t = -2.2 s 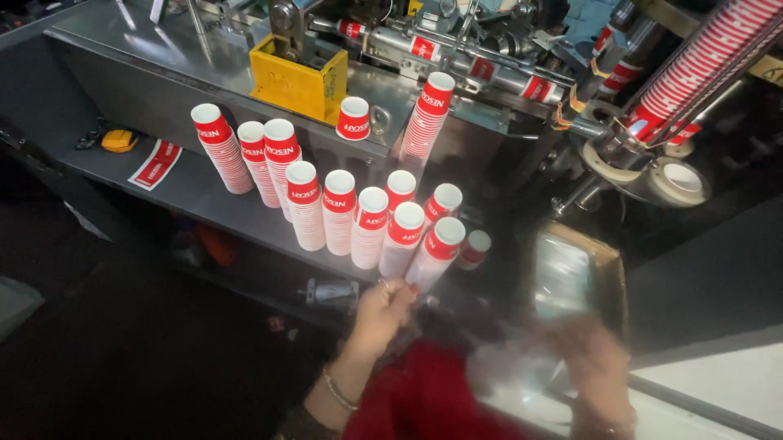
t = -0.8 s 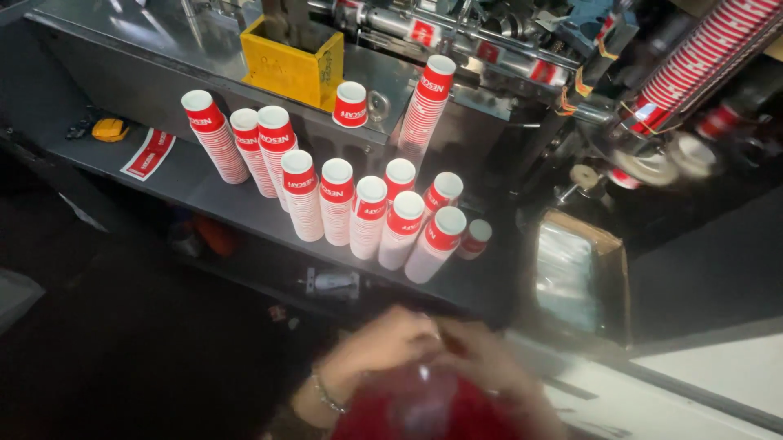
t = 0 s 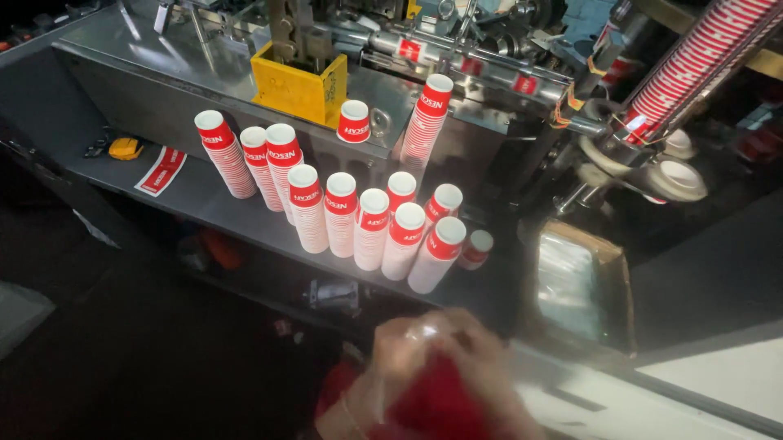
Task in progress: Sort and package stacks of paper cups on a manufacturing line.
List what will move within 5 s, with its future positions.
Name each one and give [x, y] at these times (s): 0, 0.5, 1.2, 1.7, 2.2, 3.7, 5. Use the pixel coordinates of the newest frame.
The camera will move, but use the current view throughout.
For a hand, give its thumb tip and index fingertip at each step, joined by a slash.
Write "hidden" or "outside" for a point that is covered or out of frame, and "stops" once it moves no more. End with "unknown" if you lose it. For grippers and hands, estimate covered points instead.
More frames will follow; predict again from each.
red and white paper cup stack: [436, 254] [436, 254] [437, 262] [426, 342] [440, 364] hidden hidden
clear plastic sleeve: [418, 361] [445, 379] [441, 280] [426, 339] [446, 350] hidden hidden
left hand: [431, 338]/[433, 328] [444, 341]/[435, 350] [414, 261]/[416, 258] [410, 294]/[410, 289] [461, 358]/[460, 312] unknown
right hand: [442, 345]/[443, 336] [453, 337]/[452, 338] [451, 239]/[448, 229] [437, 288]/[435, 283] [474, 296]/[479, 284] outside [467, 273]/[465, 229]

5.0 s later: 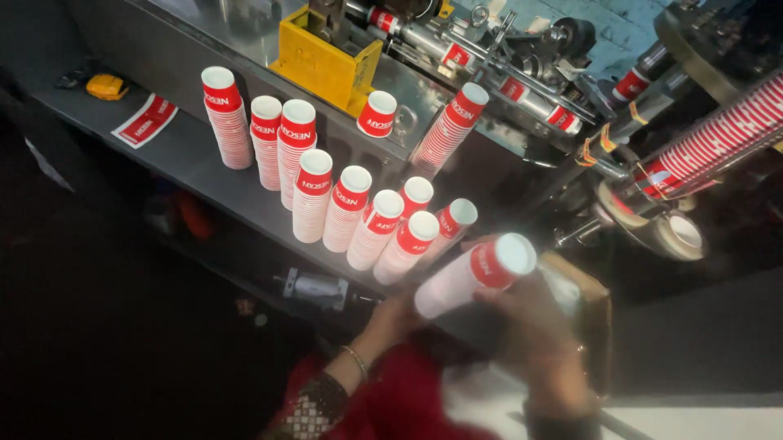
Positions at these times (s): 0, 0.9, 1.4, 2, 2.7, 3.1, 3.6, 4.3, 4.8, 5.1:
red and white paper cup stack: [475, 276] [474, 248] [474, 250] [437, 267] [438, 274] [430, 266] stops
red and white paper cup stack: [228, 119] [228, 119] [228, 119] [228, 119] [228, 119] [228, 119] [224, 112] [397, 314] [516, 262] [488, 239]
red and white paper cup stack: hidden hidden hidden [492, 258] [474, 238] stops
left hand: [430, 316]/[422, 286] [431, 282]/[418, 289] [436, 280]/[429, 287] [416, 303]/[413, 302] [382, 296]/[384, 293] [255, 201]/[254, 205] [249, 151]/[223, 142] [387, 333]/[370, 299] [427, 295]/[421, 282] [427, 286]/[425, 286]
right hand: [477, 295]/[481, 248] [457, 272]/[476, 241] [454, 270]/[478, 234] [467, 266]/[491, 249] [413, 296]/[433, 277] [421, 310]/[430, 296] [421, 308]/[424, 307] [429, 330]/[429, 317] [431, 301]/[452, 259] [445, 270]/[476, 226]

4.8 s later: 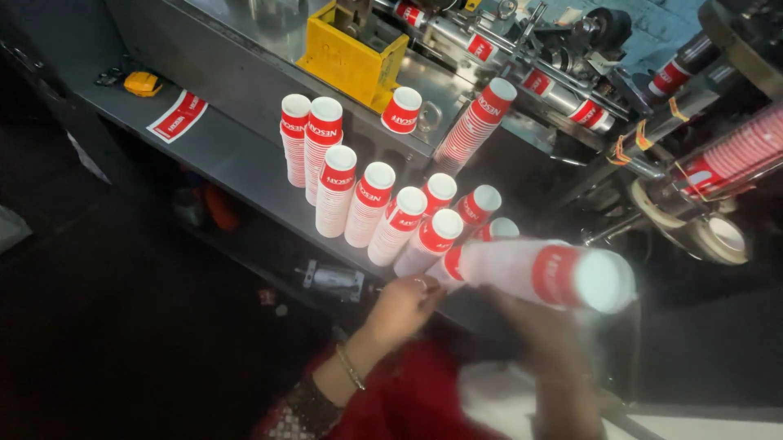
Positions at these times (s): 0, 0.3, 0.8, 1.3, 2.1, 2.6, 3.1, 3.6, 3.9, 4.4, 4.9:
red and white paper cup stack: [449, 268] [454, 267] [462, 265] stops
red and white paper cup stack: [544, 273] [515, 246] [517, 240] [597, 265] [519, 280] [533, 280] [543, 284] stops
clear plastic sleeve: hidden hidden hidden hidden hidden [582, 321] [483, 355] [469, 341] [467, 337] [465, 335] [467, 350]
left hand: [448, 299]/[443, 285] [449, 289]/[446, 288] [458, 283]/[454, 285] [455, 281]/[444, 293] [485, 312]/[477, 314] [504, 314]/[500, 311] [449, 300]/[468, 321] [428, 311]/[431, 306] [429, 305]/[416, 315] [415, 292]/[419, 290] [440, 324]/[445, 318]
right hand: [453, 308]/[476, 265] [468, 276]/[502, 231] [467, 271]/[504, 228] [493, 277]/[517, 249] [578, 316]/[583, 309] [572, 327]/[571, 325] [537, 344]/[529, 335] [522, 341]/[519, 339] [520, 343]/[519, 344] [521, 341]/[512, 352] [516, 361]/[513, 358]

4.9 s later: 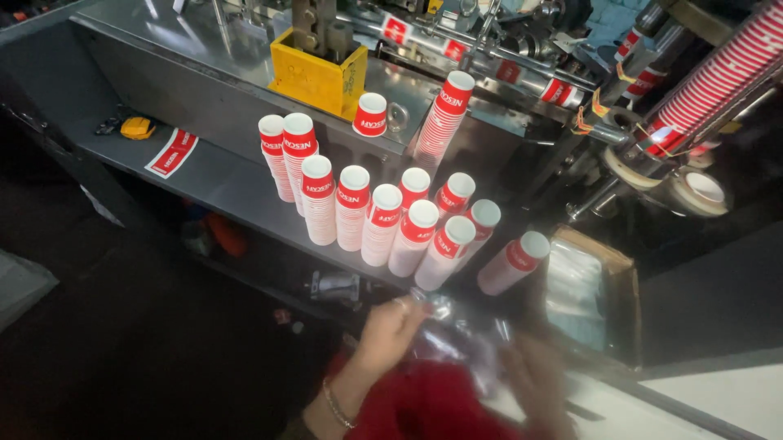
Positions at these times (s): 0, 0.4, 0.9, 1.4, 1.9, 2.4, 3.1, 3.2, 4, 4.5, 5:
red and white paper cup stack: [444, 253] [444, 253] [444, 253] [444, 253] [444, 270] [432, 287] [426, 380] [417, 377] hidden hidden hidden
red and white paper cup stack: [478, 227] [478, 227] [478, 227] [478, 227] [478, 227] [478, 227] [478, 227] [478, 227] [442, 247] stops
clear plastic sleeve: [459, 336] [412, 348] [424, 368] [466, 366] [378, 271] [431, 271] [433, 365] [420, 371] hidden hidden hidden
left hand: [427, 314]/[432, 308] [426, 315]/[436, 308] [420, 322]/[429, 319] [454, 341]/[450, 340] [421, 257]/[430, 253] [400, 299]/[399, 286] [445, 341]/[444, 323] [437, 355]/[431, 335] unknown
right hand: [508, 339]/[507, 337] [452, 342]/[441, 328] [462, 328]/[461, 337] [450, 301]/[453, 300] [474, 240]/[474, 234] [449, 292]/[452, 278] [459, 303]/[460, 289] [451, 323]/[448, 306] [451, 246]/[469, 227] [564, 280]/[564, 275] [555, 300]/[558, 297]

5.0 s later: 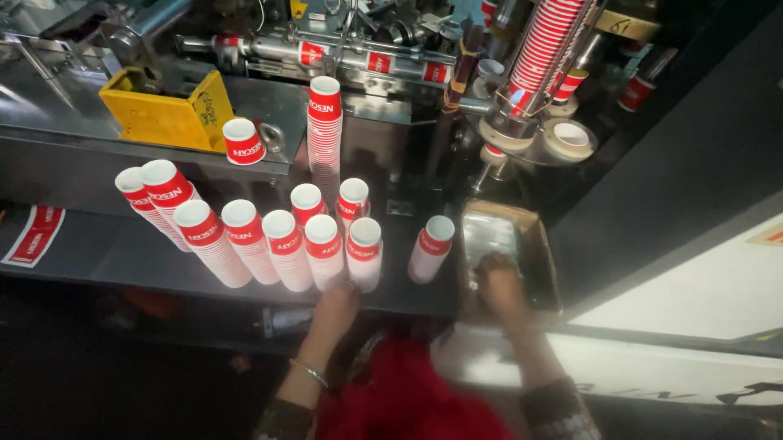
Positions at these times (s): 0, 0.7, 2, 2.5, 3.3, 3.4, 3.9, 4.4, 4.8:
red and white paper cup stack: [363, 254] [363, 254] [363, 254] [363, 254] [363, 254] [363, 254] [364, 275] [353, 379] [381, 378]
clear plastic sleeve: [492, 251] [457, 295] [421, 371] [345, 373] [399, 370] [397, 319] [346, 256] [351, 367] [382, 365]
left hand: [357, 291]/[352, 295] [435, 283]/[431, 273] [389, 323]/[385, 331] [351, 313]/[365, 305] [379, 349]/[377, 345] [363, 303]/[367, 300] [337, 289]/[339, 288] [337, 283]/[338, 276] [387, 367]/[386, 327]
right hand: [479, 272]/[481, 267] [472, 281]/[474, 274] [422, 316]/[422, 303] [382, 330]/[374, 323] [382, 299]/[384, 298] [390, 262]/[392, 260] [377, 264]/[372, 251] [363, 318]/[357, 304] [398, 306]/[392, 292]

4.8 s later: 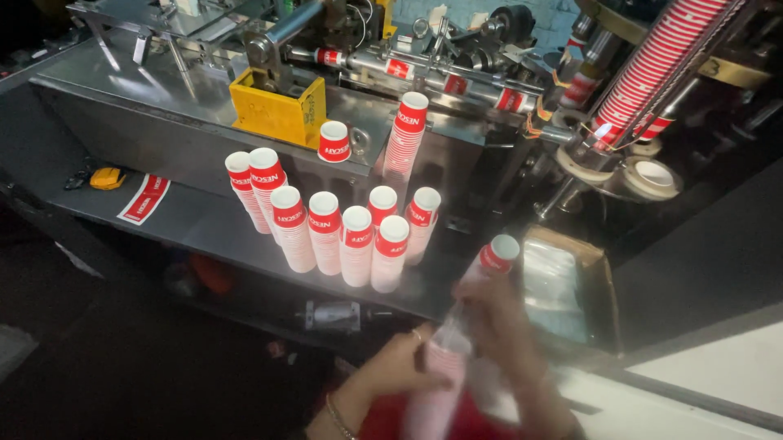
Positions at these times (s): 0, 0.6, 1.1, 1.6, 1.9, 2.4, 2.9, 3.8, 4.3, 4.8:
red and white paper cup stack: [436, 385] [89, 336] hidden hidden hidden hidden hidden hidden hidden hidden
red and white paper cup stack: [420, 226] [420, 226] [420, 226] [420, 226] [420, 226] [420, 226] [420, 226] [411, 222] [412, 270] [419, 272]
clear plastic sleeve: [439, 373] [89, 336] hidden hidden hidden hidden hidden hidden hidden hidden
clear plastic sleeve: hidden hidden [538, 291] [496, 351] [471, 379] [478, 363] [461, 343] [433, 392] [439, 397] [410, 389]
left hand: [444, 375]/[445, 338] [245, 417]/[225, 394] [206, 346]/[199, 339] [463, 338]/[461, 328] [485, 359]/[477, 348] [462, 371]/[463, 363] [434, 346]/[440, 343] [438, 389]/[439, 385] [438, 394]/[438, 392] [413, 342]/[423, 327]
right hand: [461, 318]/[458, 304] [525, 309]/[520, 292] [527, 307]/[525, 301] [510, 330]/[510, 325] [484, 339]/[491, 346] [495, 330]/[498, 328] [489, 334]/[499, 342] [422, 215]/[431, 197] [420, 270]/[433, 248] [419, 360]/[417, 329]

